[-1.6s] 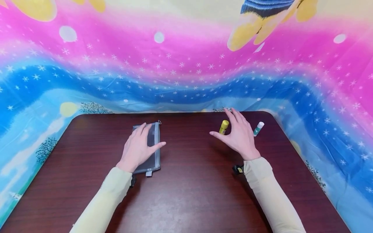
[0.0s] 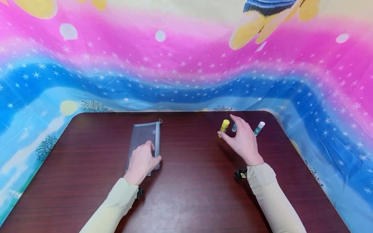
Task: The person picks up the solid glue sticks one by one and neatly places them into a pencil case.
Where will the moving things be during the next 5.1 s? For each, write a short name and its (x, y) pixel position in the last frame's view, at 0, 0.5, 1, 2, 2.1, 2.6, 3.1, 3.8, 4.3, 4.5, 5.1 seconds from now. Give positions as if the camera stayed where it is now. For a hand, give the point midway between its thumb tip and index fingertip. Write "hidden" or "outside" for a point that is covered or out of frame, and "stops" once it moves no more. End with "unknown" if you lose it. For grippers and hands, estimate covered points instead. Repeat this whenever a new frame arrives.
gray mesh pencil case: (145, 148) (144, 147) (145, 146) (151, 140) (151, 140) (153, 139) (153, 140) (151, 140) (150, 140) (151, 140) (154, 140)
yellow glue stick: (224, 127) (224, 127) (224, 127) (224, 127) (224, 127) (224, 127) (224, 127) (222, 127) (221, 127) (221, 127) (215, 124)
left hand: (158, 155) (156, 156) (154, 154) (153, 144) (153, 143) (156, 142) stops
right hand: (227, 125) (227, 126) (229, 125) (227, 123) (227, 124) (226, 128) (225, 129) (225, 129) (224, 128) (224, 128) (217, 125)

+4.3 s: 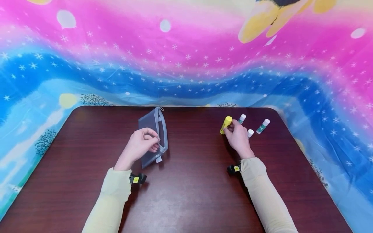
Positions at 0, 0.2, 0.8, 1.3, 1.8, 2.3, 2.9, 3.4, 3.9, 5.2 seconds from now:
gray mesh pencil case: (153, 137) (154, 137) (157, 137) (157, 136) (158, 136) stops
yellow glue stick: (226, 125) (226, 125) (220, 122) (214, 120) (209, 119) (205, 119) (201, 118) (195, 117) (190, 117) (176, 125)
right hand: (228, 126) (228, 126) (222, 122) (216, 121) (209, 120) (206, 121) (203, 119) (198, 118) (193, 117) (179, 124)

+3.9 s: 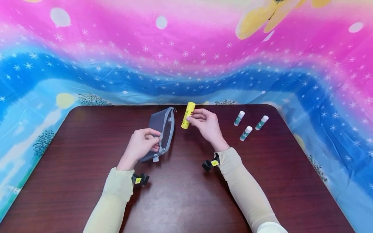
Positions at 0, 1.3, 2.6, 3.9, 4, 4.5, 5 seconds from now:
yellow glue stick: (188, 115) (175, 123) (153, 127) stops
right hand: (191, 115) (178, 122) (176, 123) (185, 118) (186, 117) (192, 116) (201, 113)

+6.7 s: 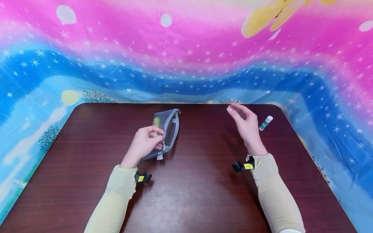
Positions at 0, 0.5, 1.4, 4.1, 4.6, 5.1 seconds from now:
right hand: (233, 107) (242, 105) (256, 107) (251, 134) stops

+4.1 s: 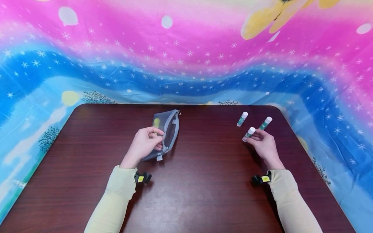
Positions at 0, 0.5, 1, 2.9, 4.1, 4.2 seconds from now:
white and green glue stick: (249, 135) (249, 135) (249, 134) (244, 129) (239, 129) (239, 129)
right hand: (250, 134) (250, 136) (250, 136) (246, 132) (242, 131) (241, 131)

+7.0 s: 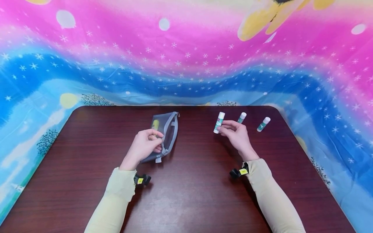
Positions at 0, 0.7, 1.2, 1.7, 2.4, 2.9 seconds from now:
white and green glue stick: (219, 122) (214, 121) (209, 122) (205, 122) (199, 122) (194, 124)
right hand: (222, 125) (216, 124) (211, 124) (207, 125) (202, 125) (197, 126)

